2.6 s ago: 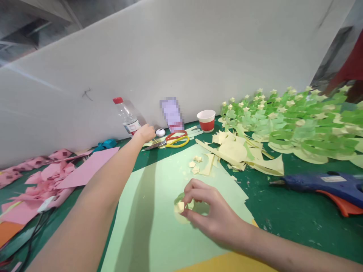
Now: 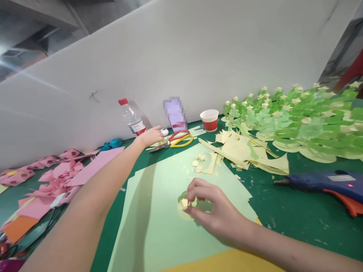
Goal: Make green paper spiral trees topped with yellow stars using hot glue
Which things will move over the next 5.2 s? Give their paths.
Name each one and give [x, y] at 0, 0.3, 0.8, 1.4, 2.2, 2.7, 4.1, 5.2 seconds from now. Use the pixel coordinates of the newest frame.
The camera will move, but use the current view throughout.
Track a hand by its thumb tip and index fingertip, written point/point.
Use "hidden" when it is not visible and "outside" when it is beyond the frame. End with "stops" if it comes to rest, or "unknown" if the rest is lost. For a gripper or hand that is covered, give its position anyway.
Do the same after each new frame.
long light green paper strip: hidden hidden hidden hidden hidden [156, 131] [141, 168] [154, 185]
thin yellow paper stem with folded end: hidden [162, 127] [163, 193] stops
left hand: [165, 140]/[168, 136] [165, 134]/[165, 131] [156, 160]/[155, 163] [159, 143]/[160, 139] [157, 143]/[157, 140] [156, 133]/[156, 128] [121, 198]/[124, 197] [174, 154]/[173, 152]

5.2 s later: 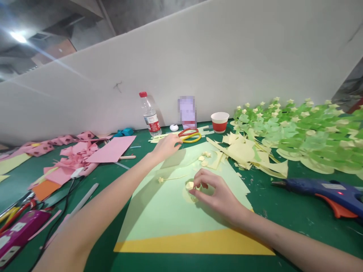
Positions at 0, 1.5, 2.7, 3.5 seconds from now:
left hand: [183, 147]/[182, 146] [179, 201]/[187, 204] [177, 199]/[181, 206] [178, 198]/[182, 203]
right hand: [191, 189]/[194, 196] [190, 194]/[190, 193] [197, 191]/[193, 188] [191, 191]/[194, 196]

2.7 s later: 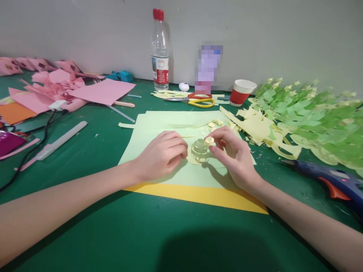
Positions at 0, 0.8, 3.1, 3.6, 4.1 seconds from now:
green paper spiral tree with yellow star: [201, 150] [207, 147] hidden outside hidden
right hand: [210, 148]/[207, 143] [206, 146]/[209, 151] unknown

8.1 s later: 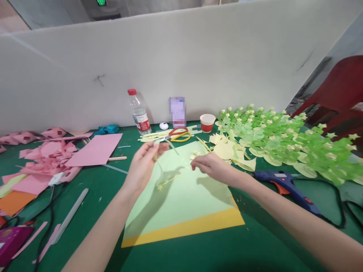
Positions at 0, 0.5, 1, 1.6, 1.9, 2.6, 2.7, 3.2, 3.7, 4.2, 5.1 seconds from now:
long light green paper strip: [164, 141] [149, 132] [202, 135] [217, 140] [213, 141] [289, 25] [299, 23] [322, 201] [260, 213] [259, 208] [258, 207]
left hand: [159, 144]/[158, 146] [151, 139]/[150, 141] [210, 146]/[213, 142] [226, 143]/[230, 152] [226, 127]/[231, 142] [206, 164]/[205, 152] [209, 156]/[204, 146] [196, 137]/[207, 145] [221, 170]/[223, 179] [221, 170]/[224, 176] [223, 174]/[231, 174]
right hand: [193, 163]/[192, 174] [220, 153]/[218, 149] [197, 132]/[201, 142] [219, 119]/[218, 127] [211, 122]/[223, 129] outside outside [239, 116]/[240, 127] [223, 178]/[225, 189] [222, 175]/[225, 187] [227, 174]/[225, 183]

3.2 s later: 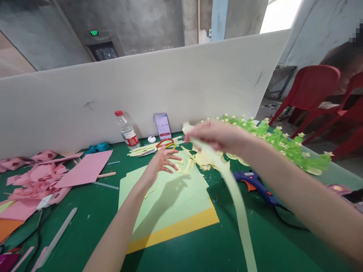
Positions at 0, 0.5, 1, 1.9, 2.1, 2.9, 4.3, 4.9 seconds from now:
long light green paper strip: [234, 189] [219, 207] [219, 203] [209, 200] [213, 198] [212, 199] [222, 197] [201, 152]
left hand: [169, 150]/[181, 156] [190, 175]/[193, 183] [191, 175]/[194, 180] [189, 179]/[193, 178] [191, 180]/[193, 178] [191, 181]/[193, 180] [192, 181]/[198, 182] [163, 155]/[156, 160]
right hand: [186, 134]/[188, 141] [192, 182]/[195, 191] [193, 180]/[196, 190] [190, 178]/[191, 186] [190, 178]/[191, 185] [191, 178]/[189, 187] [190, 183]/[191, 186] [200, 153]/[195, 154]

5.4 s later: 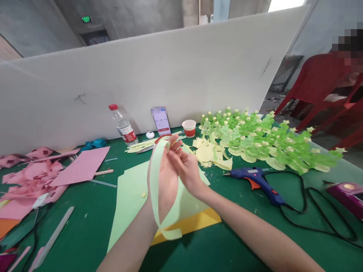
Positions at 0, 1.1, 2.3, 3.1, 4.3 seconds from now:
long light green paper strip: [154, 185] [207, 212] [202, 215] [204, 214] [213, 219]
left hand: [164, 143]/[176, 142] [188, 183]/[187, 191] [196, 188]/[195, 195] [193, 185]/[192, 191] [200, 187]/[192, 196]
right hand: [166, 150]/[165, 161] [188, 191]/[187, 190] [189, 194]/[189, 193] [188, 190]/[189, 191] [189, 194]/[189, 196]

